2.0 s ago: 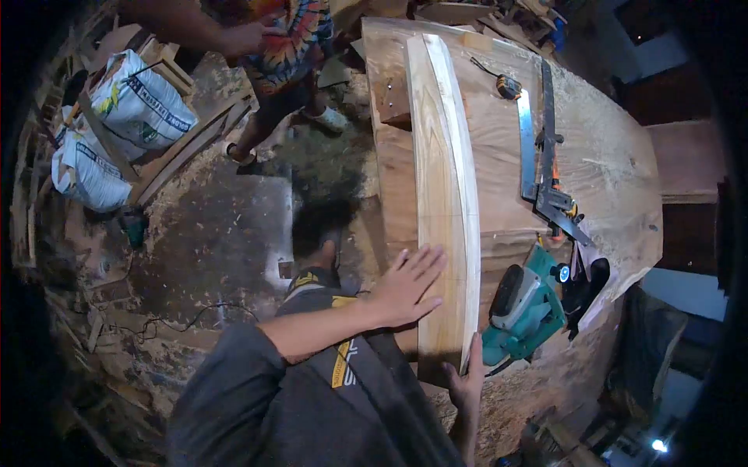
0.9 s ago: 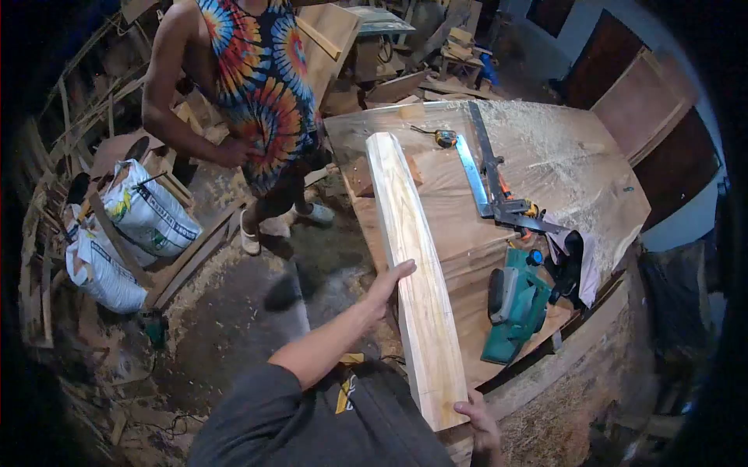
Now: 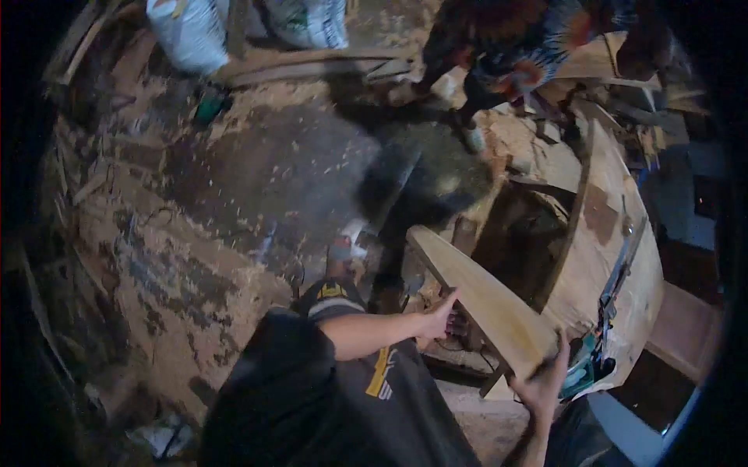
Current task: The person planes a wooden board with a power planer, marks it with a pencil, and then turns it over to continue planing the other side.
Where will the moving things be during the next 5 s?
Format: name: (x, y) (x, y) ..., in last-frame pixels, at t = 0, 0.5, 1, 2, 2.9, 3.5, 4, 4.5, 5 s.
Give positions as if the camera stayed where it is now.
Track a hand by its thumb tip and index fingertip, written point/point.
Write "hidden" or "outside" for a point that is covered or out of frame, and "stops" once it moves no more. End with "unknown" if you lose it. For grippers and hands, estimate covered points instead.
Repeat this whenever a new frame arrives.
long pale wooden board: (491, 304) (390, 280) (393, 278) (443, 296) (431, 275) (408, 267) (425, 281) (512, 324) (444, 281)
left hand: (459, 287)/(466, 311) (333, 320)/(330, 308) (353, 318)/(344, 311) (441, 295)/(427, 291) (423, 263)/(379, 257) (382, 260)/(372, 267) (395, 284)/(398, 289) (492, 377)/(490, 360) (429, 281)/(418, 289)
right hand: (511, 373)/(561, 331) (403, 333)/(419, 292) (404, 316)/(426, 274) (443, 354)/(441, 348) (452, 354)/(447, 352) (460, 352)/(453, 349) (458, 350)/(453, 348) (458, 350)/(451, 348) (466, 323)/(459, 318)

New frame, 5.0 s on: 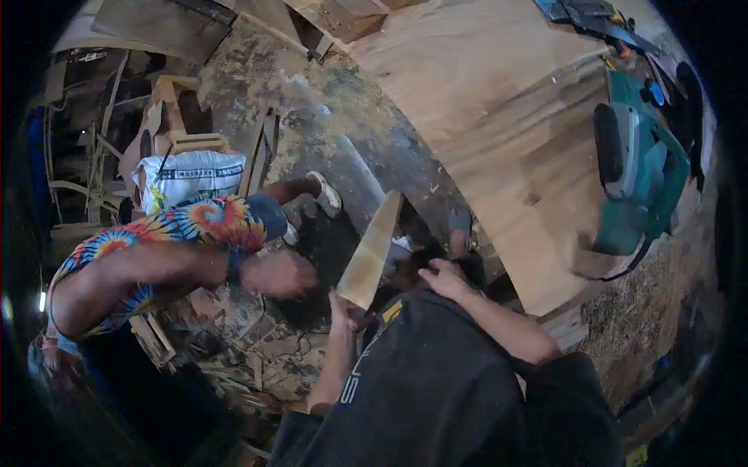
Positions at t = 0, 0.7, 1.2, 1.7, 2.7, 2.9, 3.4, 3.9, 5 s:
long pale wooden board: (370, 255) (383, 245) (379, 280) (417, 227) (508, 153) (505, 153) (518, 194) (529, 203) (511, 154)
left hand: (332, 285)/(355, 285) (362, 254)/(394, 258) (371, 244)/(395, 244) (408, 257)/(423, 220) (509, 180)/(474, 103) (510, 202)/(510, 137) (508, 245)/(556, 168) (511, 243)/(591, 239) (530, 256)/(597, 222)
right hand: (418, 271)/(428, 260) (379, 265)/(401, 248) (420, 419)/(416, 392) (474, 399)/(493, 388) (530, 364)/(572, 331) (537, 361)/(578, 330) (536, 364)/(596, 348) (536, 359)/(594, 348) (542, 356)/(591, 340)

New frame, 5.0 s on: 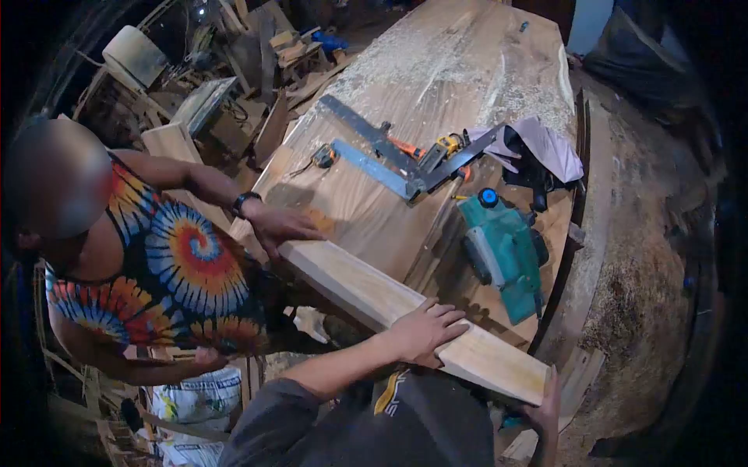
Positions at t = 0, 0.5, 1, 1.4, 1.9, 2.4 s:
long pale wooden board: (409, 318) (413, 314) (412, 315) (410, 308) (426, 312) (420, 333)
left hand: (436, 364)/(466, 323) (446, 353)/(452, 318) (427, 366)/(433, 350) (426, 365)/(428, 353) (429, 375)/(424, 369) (436, 388)/(425, 373)
right hand: (514, 406)/(549, 370) (538, 381)/(556, 353) (539, 377)/(556, 352) (543, 374)/(557, 351) (542, 375)/(557, 353) (513, 411)/(551, 372)

